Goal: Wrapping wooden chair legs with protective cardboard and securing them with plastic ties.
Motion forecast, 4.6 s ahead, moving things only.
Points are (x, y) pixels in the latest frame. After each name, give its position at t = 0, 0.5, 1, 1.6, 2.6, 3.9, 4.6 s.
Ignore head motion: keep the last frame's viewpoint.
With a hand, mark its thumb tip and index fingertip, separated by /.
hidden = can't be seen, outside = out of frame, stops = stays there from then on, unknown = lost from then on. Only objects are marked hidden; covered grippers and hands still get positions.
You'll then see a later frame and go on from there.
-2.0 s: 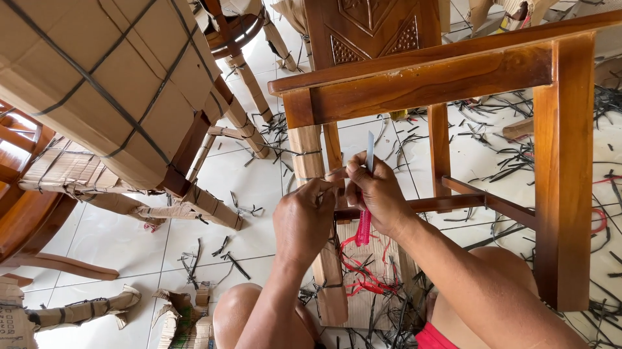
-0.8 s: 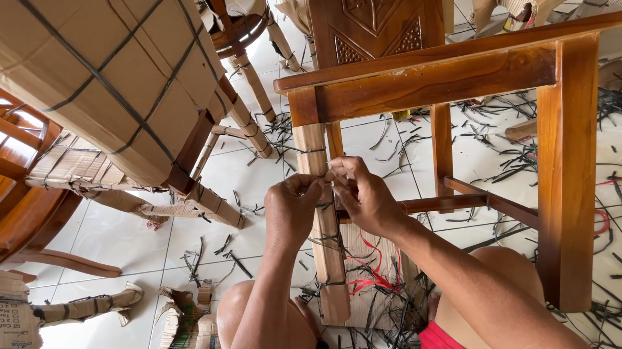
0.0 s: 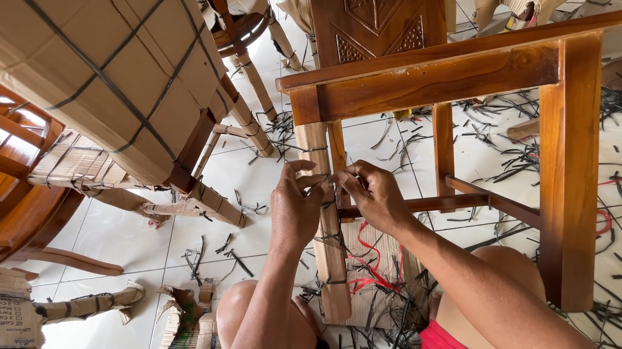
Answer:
red utility knife: (362, 186) (355, 174) (356, 178) (352, 181) (367, 165) (353, 158) (338, 168)
short black plastic tie: (327, 178) (320, 176) (320, 176) (320, 174) (325, 172) (318, 172) (310, 172)
left hand: (318, 189)/(315, 167) (295, 187)/(303, 191) (305, 168)/(313, 178) (313, 191)/(310, 180) (315, 176)/(316, 177) (299, 163)/(296, 167) (294, 149)/(295, 152)
right hand: (341, 176)/(338, 183) (346, 167)/(346, 177) (341, 158)/(336, 169) (334, 169)/(332, 179) (364, 154)/(356, 175) (341, 158)/(348, 160) (329, 169)/(333, 145)

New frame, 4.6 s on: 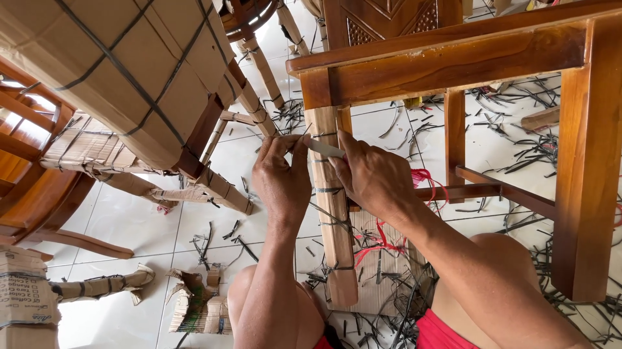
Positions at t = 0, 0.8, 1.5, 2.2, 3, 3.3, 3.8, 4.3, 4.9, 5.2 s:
red utility knife: (348, 157) (385, 167) (426, 207) (456, 176) (390, 213) (399, 191) (421, 157) (360, 225) (382, 223) (369, 241)
long black plastic tie: hidden (301, 222) (368, 211) (426, 198) (345, 223) (347, 211) (358, 206) (346, 235) (346, 229) (337, 246)
left hand: (304, 137)/(305, 140) (213, 164)/(252, 155) (366, 205)/(352, 194) (207, 178)/(218, 186) (332, 226)/(330, 241) (303, 218)/(304, 228) (301, 214)/(303, 215) (335, 229)/(346, 233) (308, 221)/(318, 232) (321, 232)/(328, 246)
right hand: (339, 158)/(343, 134) (360, 165)/(349, 162) (396, 202)/(395, 219) (435, 173)/(431, 179) (364, 216)/(373, 231) (384, 200)/(390, 206) (417, 162)/(421, 167) (348, 228)/(346, 237) (365, 220)/(364, 232) (353, 233)/(357, 248)

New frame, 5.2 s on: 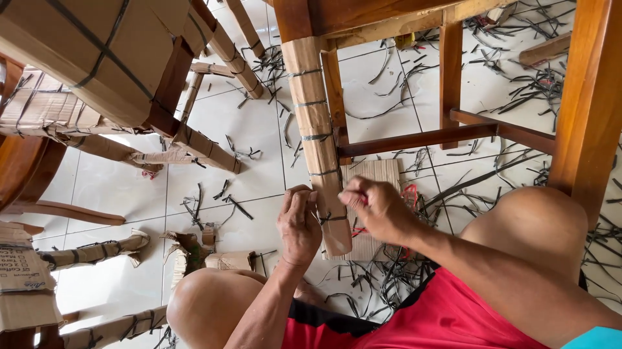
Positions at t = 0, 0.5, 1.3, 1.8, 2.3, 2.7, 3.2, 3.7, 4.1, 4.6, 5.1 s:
red utility knife: (362, 198) (347, 215) (404, 136) (365, 177) (366, 190) (374, 179) (382, 156) (379, 158) (343, 198) (420, 137) (439, 133)
long black plastic tie: (328, 206) (322, 208) (350, 162) (335, 182) (339, 198) (340, 193) (332, 183) (323, 184) (306, 183) (328, 162) (348, 176)
left hand: (309, 192)/(318, 206) (325, 196)/(333, 200) (332, 187)/(342, 202) (327, 179)/(335, 210) (326, 188)/(327, 188) (320, 190)/(329, 181) (319, 195)/(309, 169) (281, 178)/(273, 160) (277, 167)/(272, 150) (281, 163)/(271, 150) (301, 167)/(302, 170)
right hand: (345, 191)/(349, 207) (329, 213)/(342, 220) (377, 130)/(371, 127) (344, 180)/(356, 193) (346, 201)/(354, 212) (353, 188)/(354, 196) (359, 160)/(357, 163) (356, 161)/(348, 156) (314, 206)/(302, 173) (411, 105)/(401, 126) (430, 100)/(413, 91)

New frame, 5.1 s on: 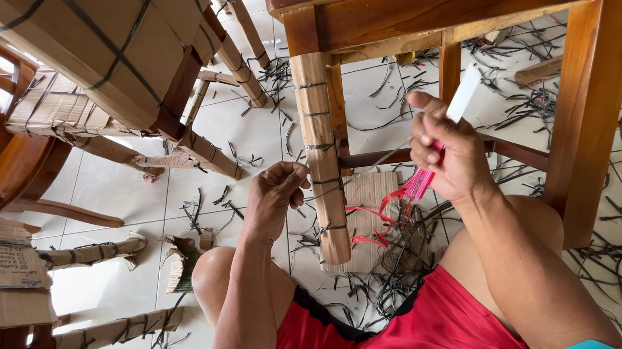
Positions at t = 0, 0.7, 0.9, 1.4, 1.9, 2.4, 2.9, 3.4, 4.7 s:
red utility knife: (439, 141) (370, 181) (365, 182) (395, 160) (374, 171) (383, 166) (395, 160) (363, 194) (362, 195)
long black plastic tie: (350, 179) (337, 180) (336, 175) (327, 171) (326, 177) (329, 171) (330, 166) (346, 196) (330, 197)
left hand: (304, 169)/(305, 172) (330, 177)/(332, 180) (332, 175)/(336, 179) (279, 161)/(282, 164) (284, 164)/(288, 168) (288, 165)/(293, 169) (289, 163)/(294, 172) (328, 197)/(334, 198) (296, 190)/(318, 195)
right hand: (431, 109)/(416, 100) (345, 179)/(339, 160) (336, 180)/(333, 162) (368, 166)/(363, 160) (353, 172)/(359, 193) (361, 161)/(363, 178) (370, 155)/(368, 172) (356, 200)/(351, 211) (343, 197)/(352, 204)

